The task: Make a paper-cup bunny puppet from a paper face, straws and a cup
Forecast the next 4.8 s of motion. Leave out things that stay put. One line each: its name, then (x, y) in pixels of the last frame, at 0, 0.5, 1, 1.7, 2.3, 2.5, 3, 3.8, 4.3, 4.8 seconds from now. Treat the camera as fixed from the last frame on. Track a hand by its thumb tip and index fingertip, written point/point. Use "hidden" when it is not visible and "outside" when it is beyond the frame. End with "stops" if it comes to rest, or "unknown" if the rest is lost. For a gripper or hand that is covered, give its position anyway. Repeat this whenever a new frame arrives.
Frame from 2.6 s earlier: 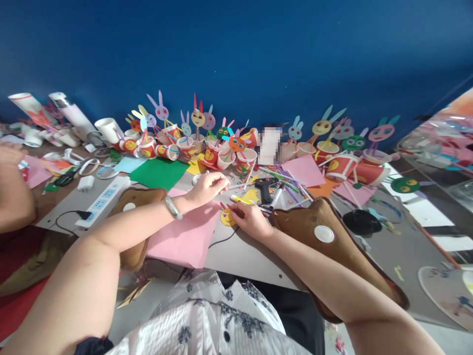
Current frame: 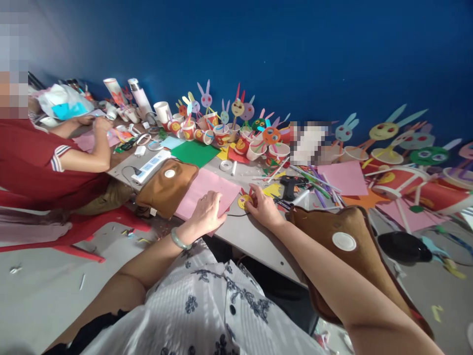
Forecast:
yellow paper bunny face: (243, 201) (243, 201) (245, 199) (249, 194) (248, 194) (246, 197) (235, 183) (216, 177) stops
left hand: (224, 211)/(224, 200) (218, 206)/(217, 196) (215, 204)/(218, 191) (211, 207)/(222, 206) (227, 222)/(231, 208) (235, 205)/(235, 194) (232, 183)/(226, 187) (217, 176)/(211, 175) (217, 169)/(220, 158) (236, 168)/(233, 157)
right hand: (249, 201)/(247, 185) (249, 200)/(248, 186) (251, 198)/(251, 183) (253, 194)/(257, 180) (253, 193)/(258, 178) (251, 195)/(257, 177) (249, 194)/(254, 180) (247, 201)/(242, 197) stops

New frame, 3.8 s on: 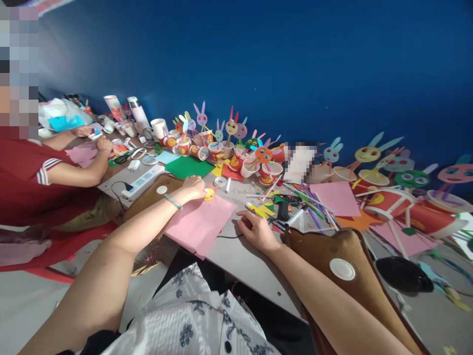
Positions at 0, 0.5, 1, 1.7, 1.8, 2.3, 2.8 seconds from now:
left hand: (210, 193)/(204, 191) (210, 186)/(213, 175) (229, 185)/(226, 174) (224, 178)/(223, 169) (223, 178)/(222, 169) (228, 180)/(229, 175) (228, 182)/(228, 180)

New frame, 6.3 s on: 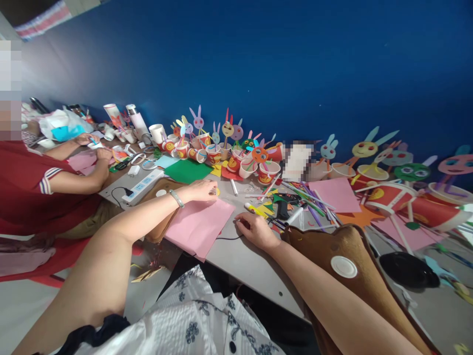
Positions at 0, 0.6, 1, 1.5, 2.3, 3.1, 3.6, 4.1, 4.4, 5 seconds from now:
white tape roll: (213, 191) (212, 190) (212, 189) (212, 188) (206, 189) (206, 188) stops
left hand: (214, 197)/(214, 193) (216, 190)/(218, 192) (238, 199)/(239, 203) (210, 198)/(213, 190) (201, 196)/(208, 195) (207, 186)/(207, 191) (209, 182)/(203, 188) stops

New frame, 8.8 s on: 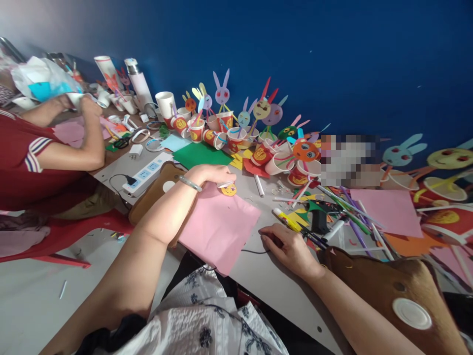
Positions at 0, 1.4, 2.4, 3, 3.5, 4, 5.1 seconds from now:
white tape roll: (225, 184) (226, 196) (226, 196) (226, 196) hidden hidden hidden
purple straw: hidden hidden hidden (362, 221) (413, 197) (402, 177) (269, 192)
left hand: (236, 179)/(224, 184) (247, 181)/(238, 180) (250, 183)/(244, 185) (250, 185)/(246, 186) (255, 186)/(251, 188) (270, 199)/(266, 201) (281, 196)/(274, 198)
right hand: (266, 236)/(261, 234) (383, 218)/(380, 215) (366, 218)/(370, 219) (362, 222)/(363, 223) (412, 210)/(421, 211) (406, 200)/(409, 201) (302, 195)/(299, 197)

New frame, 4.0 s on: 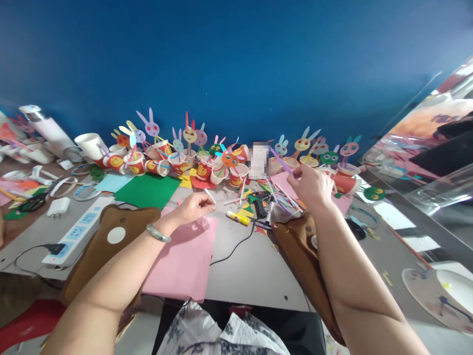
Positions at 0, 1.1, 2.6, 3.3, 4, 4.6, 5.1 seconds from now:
purple straw: (283, 163) (213, 201) (214, 203) (216, 206) (215, 206) (214, 202) (212, 198)
pink-red straw: (233, 200) (232, 200) (225, 212) (222, 216) (222, 216) (221, 214) (220, 211)
right hand: (290, 176)/(292, 176) (240, 194)/(240, 196) (223, 207)/(227, 208) (219, 212)/(224, 211) (218, 213)/(223, 214) (214, 219)/(220, 228) (215, 216)/(216, 227)

